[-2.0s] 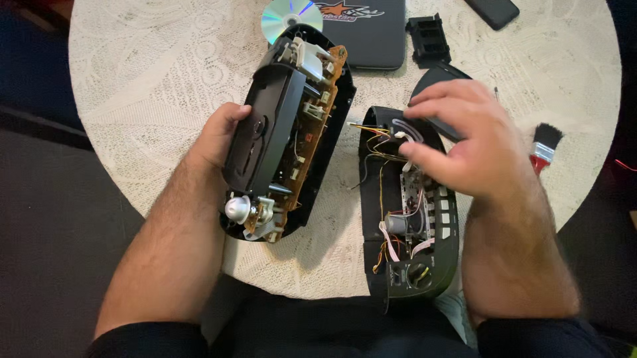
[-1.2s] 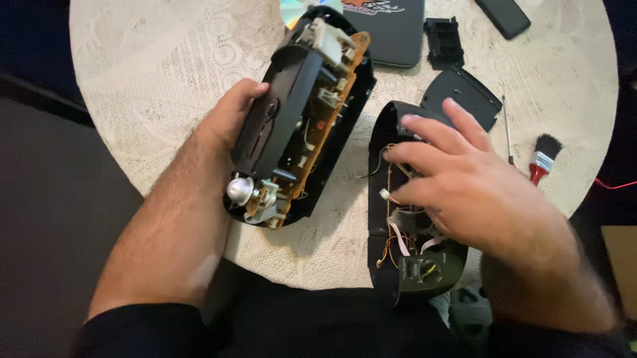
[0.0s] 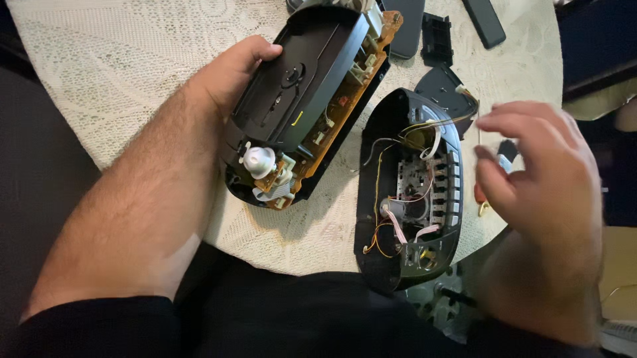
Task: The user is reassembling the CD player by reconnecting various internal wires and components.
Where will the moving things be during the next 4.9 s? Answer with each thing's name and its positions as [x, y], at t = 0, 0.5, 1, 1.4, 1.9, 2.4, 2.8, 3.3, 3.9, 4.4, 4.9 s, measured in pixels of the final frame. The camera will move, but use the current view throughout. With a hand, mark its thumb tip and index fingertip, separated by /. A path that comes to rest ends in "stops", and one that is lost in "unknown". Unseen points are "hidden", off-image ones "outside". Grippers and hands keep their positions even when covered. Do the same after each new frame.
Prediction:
gray cable with connector: [378, 143] [378, 143] [378, 143] [378, 143] [378, 143] [378, 143] [378, 143] [378, 143] [397, 170] [414, 152] [407, 159]
right hand: [486, 150]/[480, 125] [416, 176]/[413, 170] [426, 160]/[437, 158] [432, 157]/[442, 160] [418, 167]/[437, 173] [429, 158]/[443, 160] [423, 166]/[446, 162] [430, 164]/[441, 160] [423, 153]/[414, 156] [425, 156]/[423, 136] [421, 162]/[412, 154]

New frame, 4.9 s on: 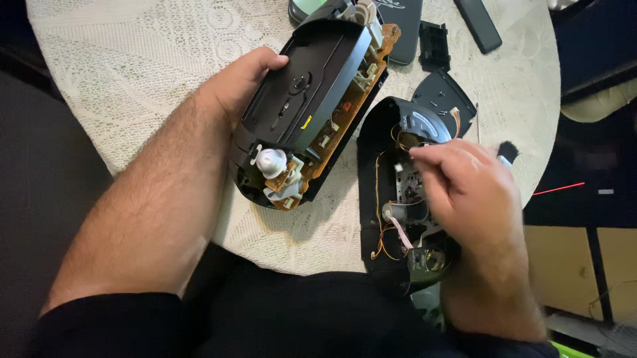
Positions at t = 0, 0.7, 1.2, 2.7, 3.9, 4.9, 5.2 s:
black CD player body with circuit board: [312, 104] [315, 104] [312, 104] [298, 125] [299, 154] [305, 161] [305, 161]
gray cable with connector: [408, 159] [433, 168] [454, 174] [384, 153] hidden hidden hidden
left hand: [283, 61]/[304, 89] [282, 61]/[304, 88] [283, 61]/[306, 86] [269, 76]/[291, 111] [285, 98]/[304, 113] [306, 108]/[310, 133] [307, 108]/[309, 135]
right hand: [422, 162]/[413, 154] [435, 153]/[434, 156] [448, 159]/[432, 166] [400, 140]/[380, 134] [399, 152]/[385, 159] [317, 158]/[354, 156] [339, 152]/[350, 155]

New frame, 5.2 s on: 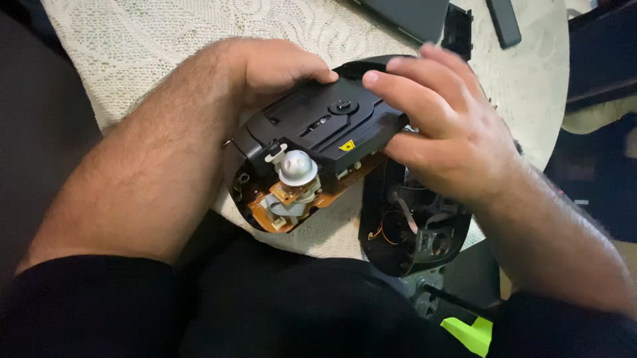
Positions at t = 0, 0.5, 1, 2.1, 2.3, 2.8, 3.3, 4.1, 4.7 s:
black CD player body with circuit board: [320, 137] [321, 140] [320, 141] [322, 144] [323, 144] [329, 147] [328, 147] [306, 174] [323, 170]
red and yellow wires with white connector: hidden hidden hidden hidden hidden [478, 125] [478, 125] [478, 125] [466, 144]
left hand: [331, 79]/[328, 109] [331, 82]/[328, 113] [332, 81]/[325, 103] [332, 84]/[327, 108] [332, 84]/[328, 105] [334, 84]/[328, 105] [328, 82]/[328, 117] [293, 122]/[297, 102] [291, 120]/[360, 65]
right hand: [368, 130]/[381, 134] [364, 138]/[360, 112] [371, 141]/[353, 139] [359, 129]/[370, 132] [342, 142]/[358, 140] [366, 148]/[366, 151] [479, 131]/[476, 114] [469, 141]/[473, 94] [472, 144]/[463, 140]

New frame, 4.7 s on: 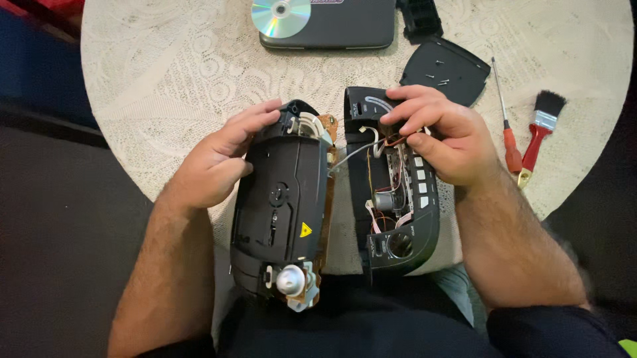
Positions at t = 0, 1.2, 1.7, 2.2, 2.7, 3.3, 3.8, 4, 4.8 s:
black CD player body with circuit board: [283, 202] [289, 203] [266, 203] [269, 200] [275, 196] [276, 194] [272, 195] [270, 197] [268, 206]
red and yellow wires with white connector: [398, 139] [398, 146] [344, 134] hidden hidden [350, 129] [354, 137] hidden hidden
left hand: [246, 172]/[280, 113] [298, 146]/[300, 120] [252, 142]/[288, 105] [254, 139]/[289, 104] [254, 137]/[298, 102] [248, 141]/[288, 105] [248, 140]/[289, 105] [250, 139]/[292, 105] [255, 145]/[293, 107]
right hand: [406, 136]/[404, 134] [399, 135]/[396, 141] [347, 147]/[335, 132] [343, 125]/[339, 128] [352, 140]/[332, 148] [358, 138]/[332, 124] [411, 129]/[421, 160] [376, 123]/[392, 149] [330, 134]/[331, 150]

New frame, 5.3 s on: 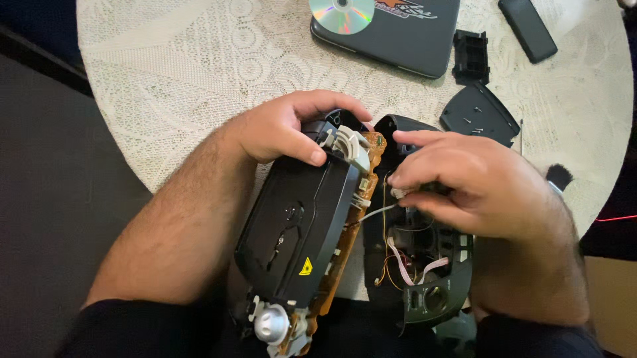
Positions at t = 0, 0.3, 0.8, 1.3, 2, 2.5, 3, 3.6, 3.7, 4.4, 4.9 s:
left hand: [325, 160]/[367, 116] [326, 157]/[365, 116] [333, 162]/[368, 123] [338, 164]/[369, 123] [342, 167]/[370, 123] [336, 165]/[365, 125] [306, 158]/[345, 125] [316, 163]/[362, 124] [322, 166]/[364, 128] [317, 188]/[360, 124] [321, 184]/[361, 127]
right hand: [401, 202]/[394, 188] [403, 197]/[398, 183] [399, 175]/[376, 184] [381, 181]/[376, 193] [403, 188]/[398, 200] [399, 187]/[390, 198] [465, 167]/[430, 156] [423, 164]/[409, 174] [401, 159]/[404, 158] [411, 203]/[401, 204] [417, 217]/[404, 217]

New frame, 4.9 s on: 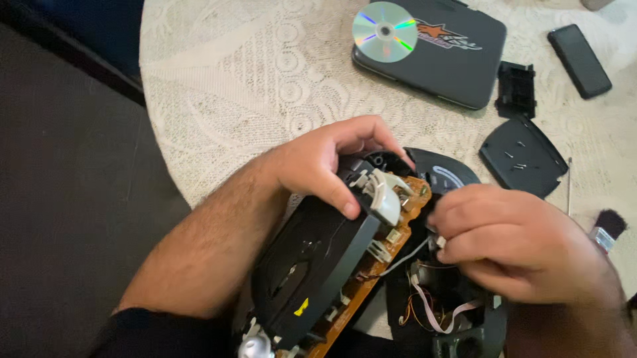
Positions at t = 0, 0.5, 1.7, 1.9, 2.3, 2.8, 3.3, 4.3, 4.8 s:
black CD player body with circuit board: [333, 259] [327, 260] [332, 237] [331, 237] [329, 240] [326, 248] [326, 248] [325, 241] [325, 236]
red and yellow wires with white connector: hidden hidden hidden hidden [497, 208] [455, 214] [459, 208] stops
left hand: [358, 216]/[401, 159] [359, 218]/[394, 159] [358, 177]/[382, 142] [359, 177]/[385, 142] [361, 178]/[390, 145] [350, 177]/[389, 145] [351, 177]/[390, 145] [354, 180]/[388, 149] [359, 181]/[388, 146]
right hand: [456, 260]/[441, 258] [455, 257]/[432, 259] [472, 203]/[466, 231] [479, 224]/[446, 232] [485, 206]/[498, 191] [494, 211]/[523, 221] [481, 209]/[488, 192] [461, 192]/[450, 187] [471, 179]/[461, 189]

